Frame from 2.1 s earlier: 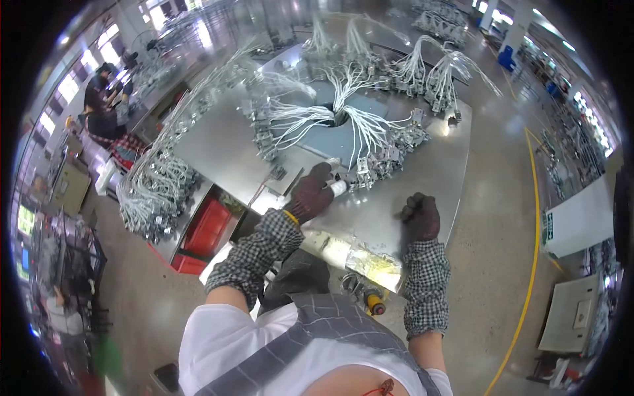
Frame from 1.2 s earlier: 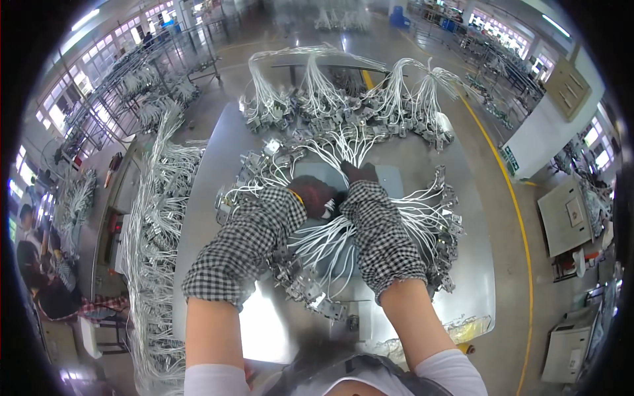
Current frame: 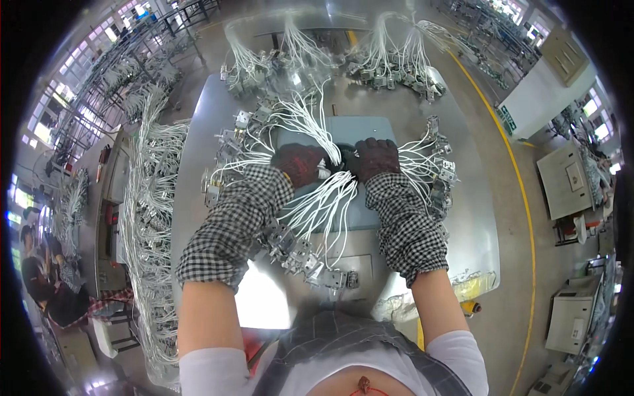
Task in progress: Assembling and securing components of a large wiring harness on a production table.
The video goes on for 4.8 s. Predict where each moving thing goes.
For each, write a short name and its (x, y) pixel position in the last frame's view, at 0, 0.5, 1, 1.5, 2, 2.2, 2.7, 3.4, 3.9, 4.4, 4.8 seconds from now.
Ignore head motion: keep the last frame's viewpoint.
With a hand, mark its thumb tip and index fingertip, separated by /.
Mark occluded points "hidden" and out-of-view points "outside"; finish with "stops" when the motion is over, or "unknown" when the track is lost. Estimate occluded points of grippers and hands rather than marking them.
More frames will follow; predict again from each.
yellow electric screwdriver: (472, 308) hidden hidden hidden hidden hidden hidden (469, 294) (498, 354) (427, 257) (442, 286)
bundle of white-wired metal parts: (243, 160) (258, 167) stops
bundle of white-wired metal parts: (421, 163) (400, 132) (392, 132) stops
metal thermostat with white lead: hidden hidden hidden hidden hidden hidden hidden hidden (332, 268) (339, 274) (349, 275)
left hand: (316, 172)/(319, 156) (267, 162)/(265, 123) (201, 244)/(191, 239) (200, 243)/(193, 238) (203, 240)/(199, 238) (206, 237)/(204, 235) (271, 269)/(247, 259) (332, 274)/(328, 251) (337, 277)/(335, 251) (341, 287)/(341, 259) (353, 284)/(354, 257)
right hand: (348, 156)/(360, 147) (341, 165)/(344, 163) (334, 168)/(339, 164) (335, 166)/(340, 161) (343, 159)/(341, 146) (382, 160)/(381, 145) (463, 313)/(453, 316) (465, 292)/(471, 280) (496, 369)/(519, 346) (447, 269)/(461, 210) (457, 302)/(464, 259)

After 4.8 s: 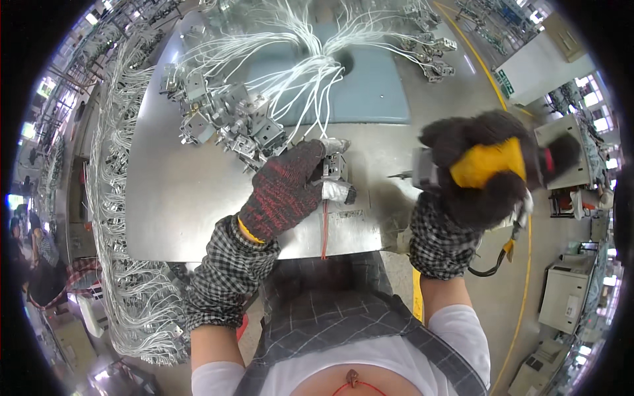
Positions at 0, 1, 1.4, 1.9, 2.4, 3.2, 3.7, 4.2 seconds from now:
yellow electric screwdriver: (480, 165) (440, 145) (430, 146) (427, 145) (428, 143) (501, 132) (461, 144) (430, 157)
bundle of white-wired metal parts: (277, 94) (277, 94) (277, 94) (280, 95) (281, 98) (285, 108) stops
metal thermostat with white lead: (335, 168) (343, 177) (342, 181) (342, 181) (342, 181) (365, 172) (369, 169) hidden
metal thermostat with white lead: hidden hidden hidden (292, 180) (292, 180) (343, 173) (338, 172) (343, 176)
left hand: (342, 187)/(342, 148) (340, 193)/(345, 156) (335, 190)/(334, 151) (242, 144)/(259, 110) (302, 88)/(305, 71) (358, 192)/(346, 149) (360, 200)/(341, 155) (353, 204)/(339, 150)
right hand: (511, 182)/(503, 123) (487, 171)/(545, 103) (449, 146)/(494, 88) (432, 138)/(488, 76) (437, 137)/(494, 79) (542, 121)/(559, 110) (481, 123)/(528, 96) (405, 143)/(448, 88)

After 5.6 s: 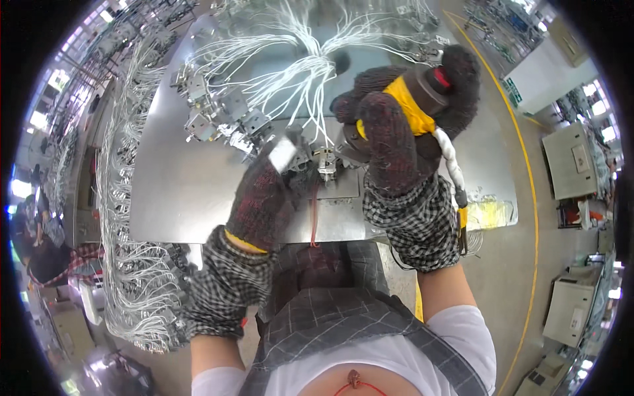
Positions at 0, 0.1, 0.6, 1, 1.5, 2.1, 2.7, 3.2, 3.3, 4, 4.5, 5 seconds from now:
yellow electric screwdriver: (399, 107) (399, 110) (428, 102) (410, 111) (394, 119) (393, 119) (394, 118) (400, 111) (418, 106) (417, 116) (399, 121) (404, 114)
metal thermostat with white lead: (299, 154) (296, 153) (327, 156) (337, 170) (330, 163) (326, 164) (326, 164) (326, 164) (353, 162) (362, 179) stops
metal thermostat with white lead: hidden hidden hidden hidden hidden hidden (273, 139) (302, 163) (326, 163) stops
metal thermostat with white lead: hidden hidden hidden hidden hidden hidden hidden hidden hidden (255, 124) (255, 124) (290, 134)
left hand: (293, 144)/(305, 138) (281, 143)/(292, 134) (347, 180)/(337, 138) (338, 184)/(335, 149) (339, 184)/(329, 136) (277, 133)/(265, 85) (271, 128)/(288, 107) (315, 179)/(317, 134) (342, 182)/(333, 134) (341, 187)/(329, 148) (321, 168)/(307, 119) (310, 148)/(314, 118)
right hand: (371, 104)/(429, 48) (373, 100)/(435, 44) (431, 78)/(486, 51) (420, 99)/(485, 57) (370, 118)/(452, 55) (358, 111)/(440, 54) (363, 103)/(435, 54) (387, 93)/(462, 46) (411, 81)/(477, 44) (409, 99)/(485, 60) (357, 120)/(435, 59) (381, 98)/(459, 53)

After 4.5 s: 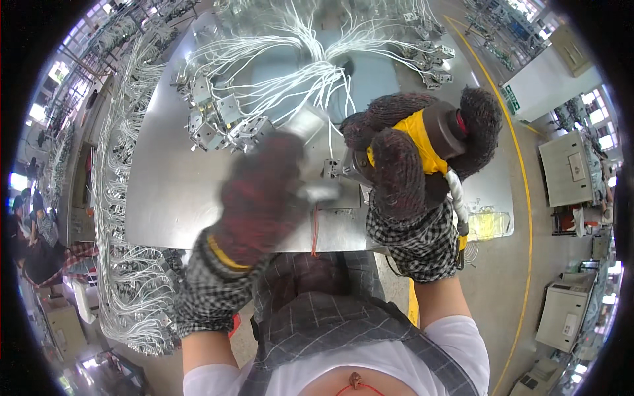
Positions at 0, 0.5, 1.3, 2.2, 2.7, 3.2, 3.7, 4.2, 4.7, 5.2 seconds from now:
yellow electric screwdriver: (411, 142) (416, 134) (433, 135) (410, 142) (407, 137) (416, 135) (419, 122) (419, 129) (410, 140) (466, 125)
metal thermostat with white lead: (258, 131) (294, 144) (335, 175) (332, 173) (330, 177) stops
metal thermostat with white lead: hidden hidden (255, 146) (255, 146) (292, 161) hidden hidden hidden (307, 171) (343, 171)
left hand: (324, 180)/(312, 129) (314, 160)/(319, 128) (345, 197)/(335, 155) (333, 190)/(331, 147) (286, 170)/(301, 137) (313, 178)/(312, 160) (316, 158)/(322, 139) (290, 151)/(296, 133) (292, 186)/(291, 147) (355, 192)/(344, 151)
right hand: (368, 137)/(452, 81) (395, 118)/(475, 73) (425, 117)/(504, 83) (386, 125)/(469, 75) (378, 134)/(434, 89) (397, 114)/(468, 94) (413, 118)/(420, 77) (389, 123)/(408, 82) (393, 117)/(483, 77) (490, 100)/(521, 86)

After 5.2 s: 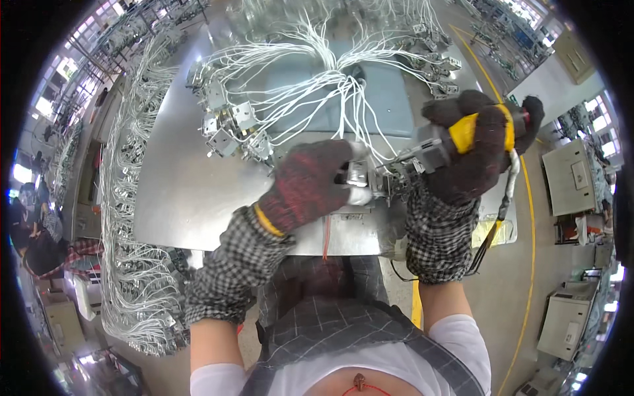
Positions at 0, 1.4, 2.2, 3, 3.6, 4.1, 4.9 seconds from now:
yellow electric screwdriver: (474, 134) (432, 126) (442, 148) (428, 158) (473, 139) (447, 137) (424, 149)
metal thermostat with white lead: (357, 176) (342, 172) hidden (350, 180) (350, 180) (350, 180) hidden
metal thermostat with white lead: hidden hidden hidden (313, 162) (329, 172) (343, 177) (345, 179)
left hand: (368, 197)/(357, 157) (355, 197)/(341, 159) (348, 195)/(347, 162) (326, 176)/(328, 154) (357, 199)/(341, 154) (358, 205)/(341, 164) (286, 181)/(285, 148)
right hand: (496, 110)/(524, 96) (417, 108)/(468, 66) (454, 125)/(450, 101) (410, 140)/(489, 107) (496, 123)/(530, 110) (458, 121)/(508, 96) (393, 137)/(478, 92)

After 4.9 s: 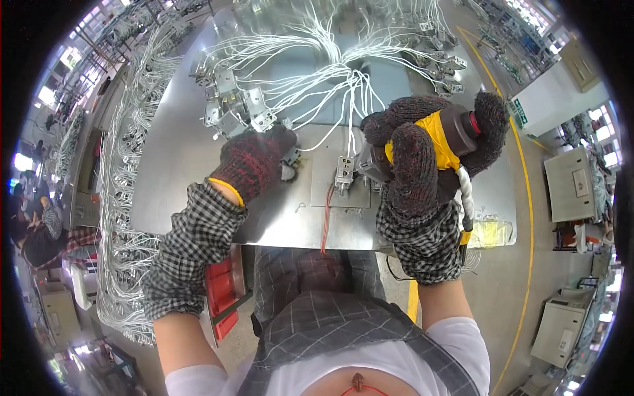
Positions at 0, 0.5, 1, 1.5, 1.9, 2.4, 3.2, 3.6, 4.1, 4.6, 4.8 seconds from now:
yellow electric screwdriver: (426, 144) (428, 143) (466, 136) (425, 146) (416, 140) (424, 140) (423, 141) (423, 140) (425, 141) (419, 145) (428, 145)
bundle of white-wired metal parts: (285, 92) (285, 92) (285, 92) (285, 92) (285, 92) (285, 92) (285, 92) (302, 86) (283, 91) (290, 86) (290, 86)
metal thermostat with white lead: (289, 156) (301, 145) (334, 163) (346, 173) stops
left hand: (286, 174)/(286, 140) (289, 148)/(306, 136) (360, 192)/(350, 141) (353, 200)/(351, 156) (283, 158)/(294, 128) (282, 146)/(293, 111) (268, 161)/(292, 119) (302, 126)/(286, 108) (247, 99)/(244, 84) (288, 153)/(290, 138) (282, 155)/(285, 139)
right hand: (396, 131)/(482, 89) (416, 122)/(483, 91) (486, 113)/(527, 99) (397, 128)/(483, 87) (374, 138)/(432, 91) (383, 137)/(452, 88) (408, 124)/(465, 83) (411, 120)/(480, 89) (399, 127)/(467, 89) (394, 132)/(477, 93) (386, 140)/(447, 96)

